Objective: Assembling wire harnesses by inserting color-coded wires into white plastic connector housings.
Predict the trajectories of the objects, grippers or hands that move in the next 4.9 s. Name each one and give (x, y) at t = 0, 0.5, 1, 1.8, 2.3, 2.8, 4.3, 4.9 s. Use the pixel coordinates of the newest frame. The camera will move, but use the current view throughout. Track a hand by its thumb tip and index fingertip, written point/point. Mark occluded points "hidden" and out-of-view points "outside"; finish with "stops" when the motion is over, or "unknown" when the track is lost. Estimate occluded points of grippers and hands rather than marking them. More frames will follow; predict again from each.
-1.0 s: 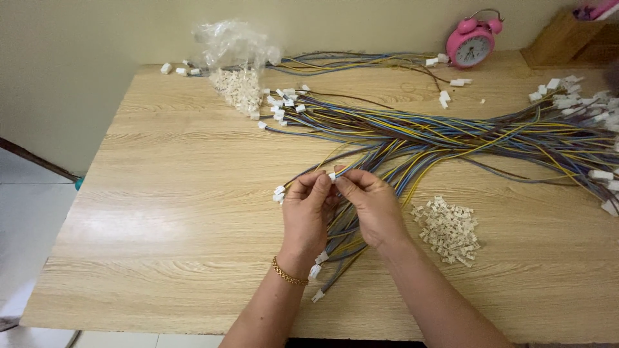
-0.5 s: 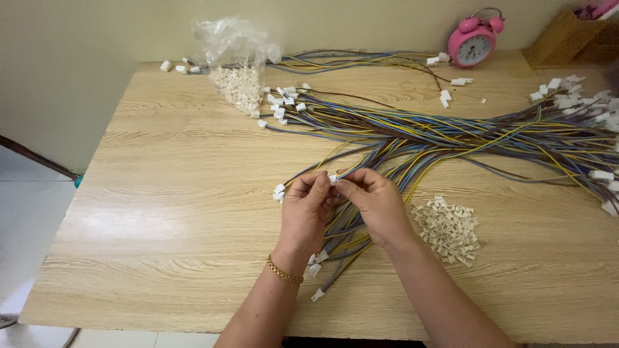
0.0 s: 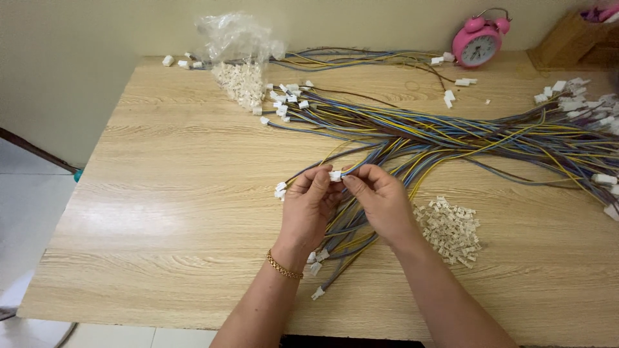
wire harness with white connector housing: (336, 176) (322, 170) (318, 168) (314, 166) (300, 162) (309, 161) (320, 164) (319, 162)
small white plastic connector clip: hidden (352, 182) (328, 192) (325, 155) (314, 167) (320, 164) hidden hidden
left hand: (322, 173)/(329, 169) (305, 163)/(318, 168) (309, 161)/(311, 165) (307, 153)/(313, 162) (285, 154)/(297, 164) (296, 154)/(304, 161) (307, 160)/(315, 163) (309, 158)/(316, 162)
right hand: (349, 178)/(343, 177) (357, 186)/(355, 176) (330, 199)/(330, 189) (328, 157)/(329, 150) (315, 169)/(318, 163) (320, 166)/(322, 161) (329, 169)/(326, 163) (327, 167)/(325, 164)

